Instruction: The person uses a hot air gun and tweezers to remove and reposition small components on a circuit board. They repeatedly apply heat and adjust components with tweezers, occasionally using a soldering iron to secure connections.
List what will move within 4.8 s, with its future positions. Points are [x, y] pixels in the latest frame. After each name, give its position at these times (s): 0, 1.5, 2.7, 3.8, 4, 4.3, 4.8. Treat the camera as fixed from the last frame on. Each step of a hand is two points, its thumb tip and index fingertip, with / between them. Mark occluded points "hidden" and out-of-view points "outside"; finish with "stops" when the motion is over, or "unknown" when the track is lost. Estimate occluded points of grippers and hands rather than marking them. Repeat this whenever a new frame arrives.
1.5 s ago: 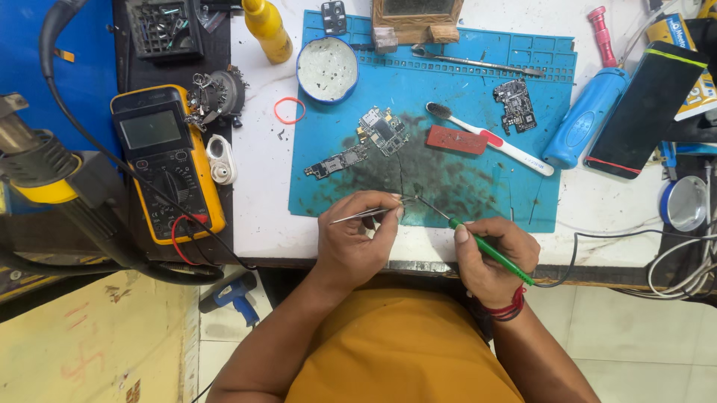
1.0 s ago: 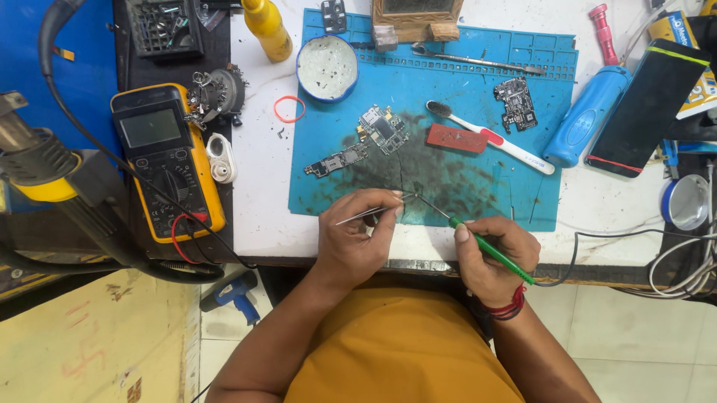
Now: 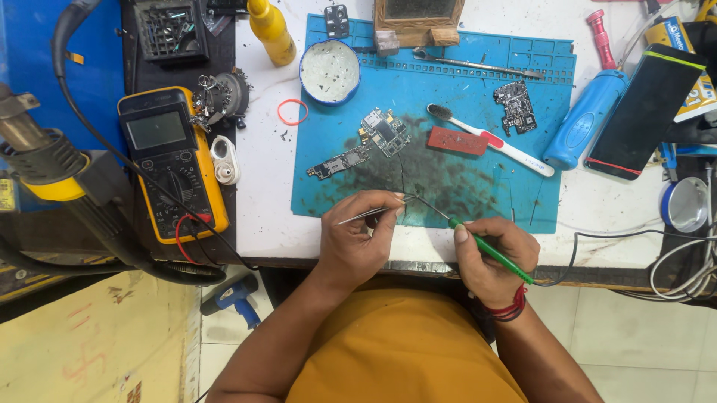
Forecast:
green soldering iron: [481, 243] [480, 243] [481, 245] [479, 244] [482, 243] [482, 242] [486, 266]
right hand: [464, 227]/[469, 228] [464, 226]/[471, 226] [465, 228]/[472, 228] [464, 228]/[469, 229] [466, 226]/[473, 225] [465, 225]/[473, 223] [467, 245]/[475, 244]

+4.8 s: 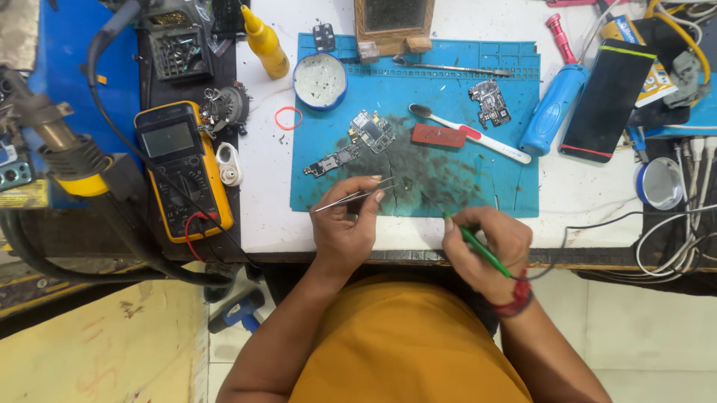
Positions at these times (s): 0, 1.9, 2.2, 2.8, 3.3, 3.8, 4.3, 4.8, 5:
metal tweezers: [353, 196] [365, 214] [442, 265] [461, 218] [460, 215] [457, 221] [468, 216] stops
long narrow circuit board: [333, 161] [333, 161] [333, 161] [333, 161] [343, 163] [381, 186] stops
left hand: [380, 194]/[375, 184] [396, 207]/[388, 196] [449, 261]/[443, 238] [351, 177]/[334, 150] [345, 180]/[339, 156] [387, 200]/[377, 176] [391, 205]/[382, 179] stops
right hand: [452, 222]/[459, 221] [715, 167]/outside [439, 245]/[449, 223] [435, 212]/[440, 196] [434, 209]/[439, 198] [437, 204]/[439, 193] [442, 205]/[451, 194] stops

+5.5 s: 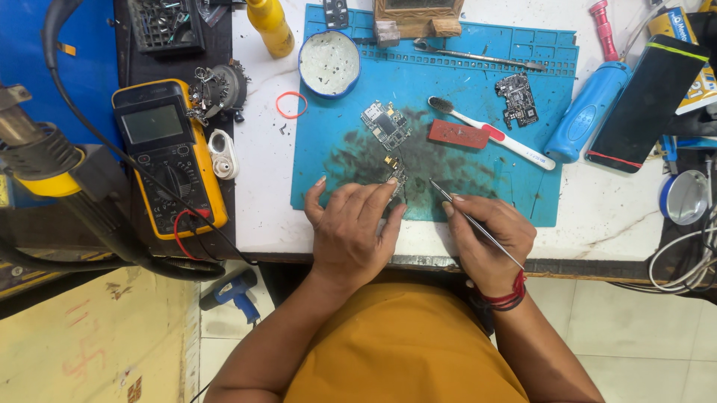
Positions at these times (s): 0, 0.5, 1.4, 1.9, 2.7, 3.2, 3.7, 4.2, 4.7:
metal tweezers: [477, 224] [478, 225] [483, 221] [477, 220] [469, 220] [460, 216] [461, 214] [457, 209] [456, 209]
left hand: [399, 207]/[392, 182] [399, 208]/[392, 183] [400, 208]/[393, 184] [400, 209]/[393, 184] [398, 207]/[392, 185] [396, 204]/[391, 187] [397, 205]/[390, 196] stops

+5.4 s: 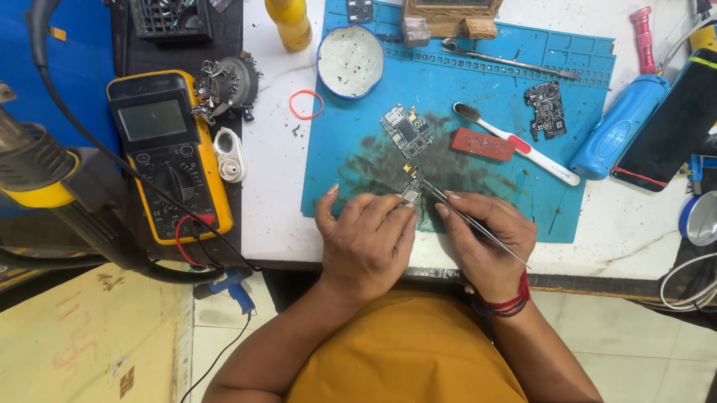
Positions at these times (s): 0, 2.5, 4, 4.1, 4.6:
metal tweezers: [476, 224] [474, 222] [478, 233] [488, 251] [498, 253]
long narrow circuit board: [409, 195] [408, 195] [404, 215] stops
black and yellow hot air gun: [43, 193] [43, 193] [41, 148] outside [454, 255]
left hand: [411, 216]/[406, 210] [409, 215]/[406, 209] [131, 253]/[99, 241] [113, 268]/[74, 255] [366, 347]/[353, 328]
right hand: [444, 209]/[452, 198] [444, 207]/[450, 195] [449, 222]/[462, 207] [458, 233]/[467, 222] [401, 289]/[398, 288]

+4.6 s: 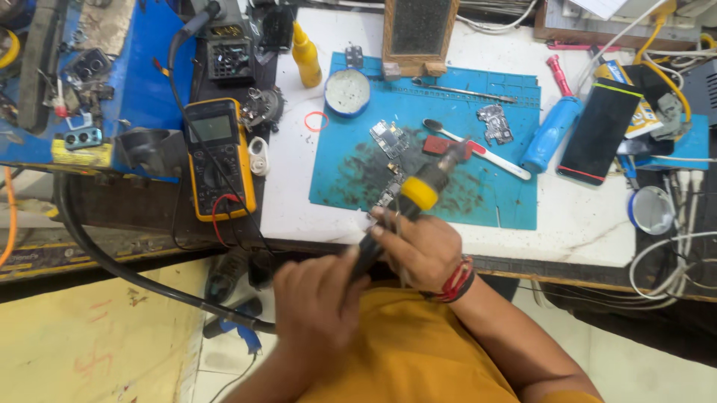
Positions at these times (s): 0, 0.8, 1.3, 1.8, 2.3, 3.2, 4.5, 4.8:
metal tweezers: [462, 211] [474, 211] [454, 197] stops
black and yellow hot air gun: [418, 194] [341, 123] [362, 126] stops
left hand: [355, 287]/[344, 263] [271, 144]/[272, 128] [335, 67]/[334, 92] [341, 71]/[342, 96] stops
right hand: [385, 239]/[379, 226] [456, 204]/[456, 185] [439, 192]/[438, 179] [436, 196]/[442, 189] stops

